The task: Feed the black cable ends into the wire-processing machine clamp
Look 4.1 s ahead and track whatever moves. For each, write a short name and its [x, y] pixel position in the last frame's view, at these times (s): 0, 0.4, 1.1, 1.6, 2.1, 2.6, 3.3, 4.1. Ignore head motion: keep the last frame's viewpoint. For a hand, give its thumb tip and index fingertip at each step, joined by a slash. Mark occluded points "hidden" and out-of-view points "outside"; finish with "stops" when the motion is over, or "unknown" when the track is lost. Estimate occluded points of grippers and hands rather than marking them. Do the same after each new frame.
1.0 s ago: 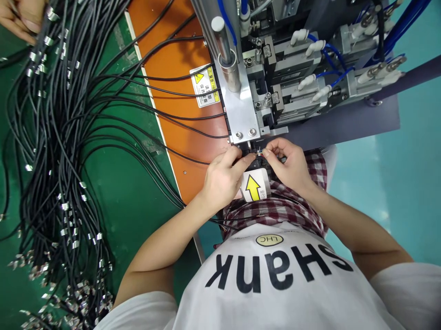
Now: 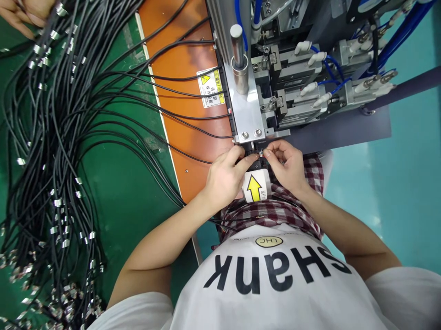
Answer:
black cable: [165, 143] [162, 139] [165, 142] [165, 141] [166, 142] [165, 138] [163, 139] [154, 121]
left hand: [246, 163]/[257, 156] [242, 163]/[257, 157] [245, 163]/[256, 157] [244, 163]/[257, 157] [245, 162]/[257, 155] [241, 164]/[256, 155] [222, 177]/[235, 163] [211, 157]/[221, 140]
right hand: [264, 151]/[267, 155] [263, 150]/[263, 151] [264, 148]/[268, 156] [264, 149]/[266, 154] [269, 154]/[270, 158] [274, 145]/[270, 154] [283, 144]/[272, 154] [291, 165]/[283, 167]

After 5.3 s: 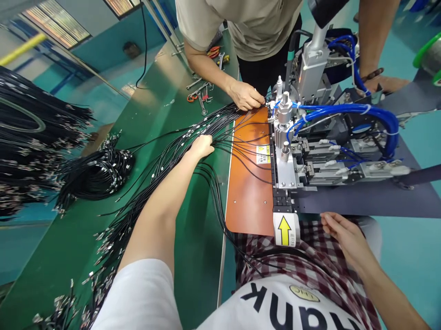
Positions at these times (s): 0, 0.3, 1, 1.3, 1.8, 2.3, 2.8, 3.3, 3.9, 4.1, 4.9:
black cable: [220, 148] [234, 139] [243, 147] stops
black cable: hidden hidden [209, 177] [207, 180] [219, 190] [234, 186] [236, 188] stops
left hand: [214, 149]/[213, 145] [223, 144]/[223, 141] [219, 202]/[220, 205] [207, 201]/[209, 203] [266, 243]/[267, 242] [291, 217]/[294, 212] [291, 217]/[294, 216] [291, 220]/[293, 214] [295, 215]/[293, 212] stops
right hand: [325, 217]/[322, 217] [325, 215]/[321, 215] [323, 220]/[321, 220] [324, 222]/[323, 222] [297, 226]/[291, 223] [296, 218]/[294, 213] [305, 216]/[303, 214] [296, 218]/[297, 217] [295, 216]/[295, 219] [293, 215]/[293, 217] [297, 213]/[296, 214]

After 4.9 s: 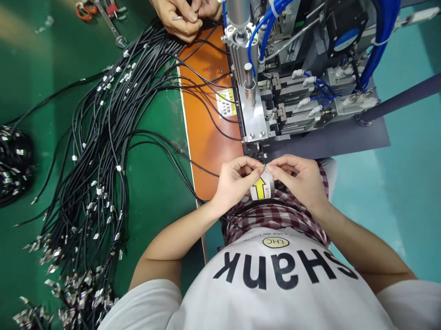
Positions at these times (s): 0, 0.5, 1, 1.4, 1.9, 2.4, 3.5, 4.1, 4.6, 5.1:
black cable: [182, 154] [183, 153] [185, 141] [188, 141] [189, 140] [188, 141] [188, 140] [188, 139] [188, 138] [191, 137]
left hand: [267, 170]/[264, 170] [264, 169]/[261, 165] [254, 157]/[259, 155] [253, 155]/[260, 154] [254, 155]/[260, 155] [250, 158]/[259, 155] [250, 158]/[259, 155] [252, 158]/[258, 155] stops
right hand: [269, 168]/[267, 169] [269, 161]/[271, 165] [268, 150]/[270, 156] [267, 148]/[269, 155] [269, 148]/[270, 155] [268, 150]/[270, 155] [271, 149]/[271, 153] [275, 151]/[270, 149] [269, 146]/[269, 152] [266, 145]/[270, 155]

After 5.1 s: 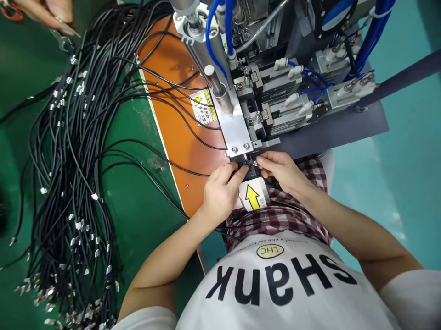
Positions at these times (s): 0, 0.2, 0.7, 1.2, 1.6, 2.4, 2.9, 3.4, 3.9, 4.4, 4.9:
black cable: [164, 159] [162, 157] [160, 158] [161, 156] [162, 154] [146, 134] [157, 116] stops
black cable: hidden hidden hidden hidden hidden hidden [159, 206] [147, 205] [152, 208] [150, 201] [152, 202]
left hand: [239, 178]/[247, 168] [239, 178]/[248, 168] [228, 183]/[237, 171] [225, 192]/[231, 175] [225, 193]/[232, 175] [169, 116]/[171, 118] [209, 245]/[208, 244] [205, 212]/[209, 205] [243, 205]/[249, 198] [248, 202]/[254, 197] [253, 203]/[251, 197]
right hand: [254, 157]/[259, 166] [256, 158]/[258, 167] [262, 157]/[261, 166] [254, 162]/[259, 168] [278, 164]/[268, 169] [294, 175]/[288, 173] [290, 184]/[284, 184] [281, 210]/[269, 202] [270, 200]/[268, 195] [259, 194]/[257, 189] [256, 198]/[257, 192]

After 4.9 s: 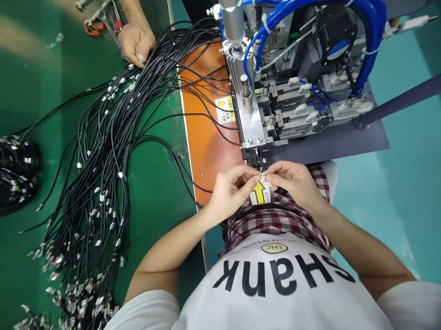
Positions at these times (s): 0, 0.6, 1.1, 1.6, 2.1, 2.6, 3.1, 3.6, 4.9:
black cable: [183, 169] [183, 172] [182, 175] [183, 175] [184, 174] [185, 169] [187, 163] [188, 160] [185, 163]
left hand: [262, 182]/[259, 179] [262, 177]/[259, 176] [262, 175]/[258, 177] [263, 177]/[258, 178] [262, 176]/[260, 175] [253, 173]/[254, 172] [248, 164]/[256, 160] stops
right hand: [264, 179]/[265, 177] [262, 181]/[264, 184] [267, 175]/[264, 174] [263, 176]/[262, 176] [264, 176]/[265, 179] [269, 165]/[270, 169] [266, 156]/[268, 160] stops

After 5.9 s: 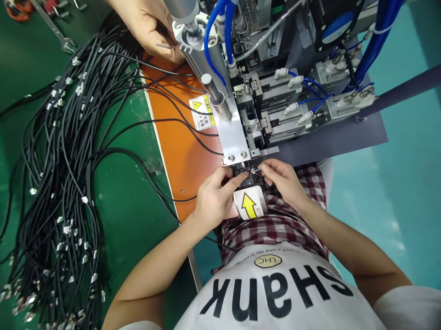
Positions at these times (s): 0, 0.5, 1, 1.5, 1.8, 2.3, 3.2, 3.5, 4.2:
black cable: [153, 183] [151, 181] [153, 182] [151, 187] [152, 186] [152, 187] [147, 191] [143, 196] [140, 192]
left hand: [233, 183]/[246, 174] [232, 182]/[244, 174] [233, 184]/[242, 177] [232, 184]/[242, 177] [232, 183]/[242, 177] [232, 183]/[242, 177] [233, 190]/[241, 178] [230, 191]/[240, 180] [202, 208]/[208, 187]
right hand: [262, 165]/[260, 171] [257, 171]/[259, 175] [254, 171]/[252, 170] [255, 168]/[257, 173] [263, 167]/[261, 168] [263, 170]/[257, 168] [253, 168]/[256, 175] [258, 171]/[259, 180] [256, 180]/[258, 182]

